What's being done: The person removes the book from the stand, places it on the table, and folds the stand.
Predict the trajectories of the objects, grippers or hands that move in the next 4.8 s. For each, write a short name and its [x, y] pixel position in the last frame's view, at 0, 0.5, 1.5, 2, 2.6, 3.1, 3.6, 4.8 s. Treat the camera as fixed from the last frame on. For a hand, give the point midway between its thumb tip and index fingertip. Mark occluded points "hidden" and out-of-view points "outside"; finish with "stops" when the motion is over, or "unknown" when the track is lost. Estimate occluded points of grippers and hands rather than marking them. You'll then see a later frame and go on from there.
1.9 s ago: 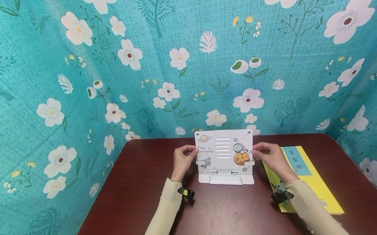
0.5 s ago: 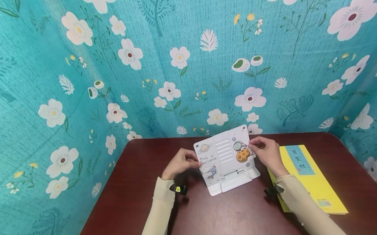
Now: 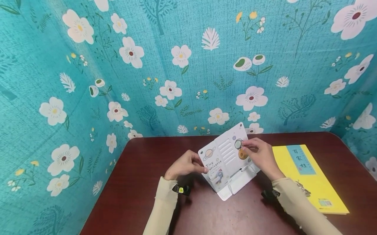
left hand: [212, 169] [220, 174] [234, 176] [237, 174] [232, 172] [225, 164] [225, 166] [225, 168]
right hand: [246, 146] [241, 149] [233, 159] [233, 161] [236, 168] [236, 173] [236, 175] [238, 176]

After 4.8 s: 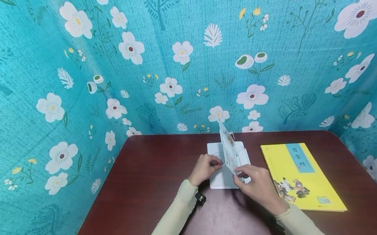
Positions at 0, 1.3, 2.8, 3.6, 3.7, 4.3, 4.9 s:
left hand: [225, 166] [222, 161] [214, 145] [207, 148] [207, 149] [203, 152] [200, 156]
right hand: [239, 174] [243, 174] [235, 179] [230, 180] [229, 180] [226, 180] [229, 178]

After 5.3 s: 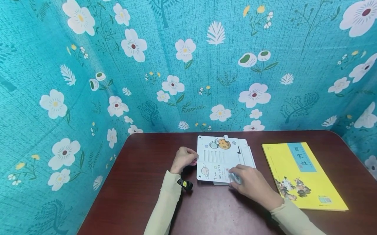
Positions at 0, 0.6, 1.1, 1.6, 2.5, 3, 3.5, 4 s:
right hand: [233, 179] [234, 181] [235, 182] [234, 180] [232, 153] [232, 136] [229, 136] [229, 137]

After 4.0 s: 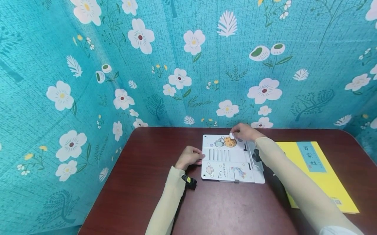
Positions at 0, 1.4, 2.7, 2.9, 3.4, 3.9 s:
right hand: [236, 134] [254, 158] [256, 167] stops

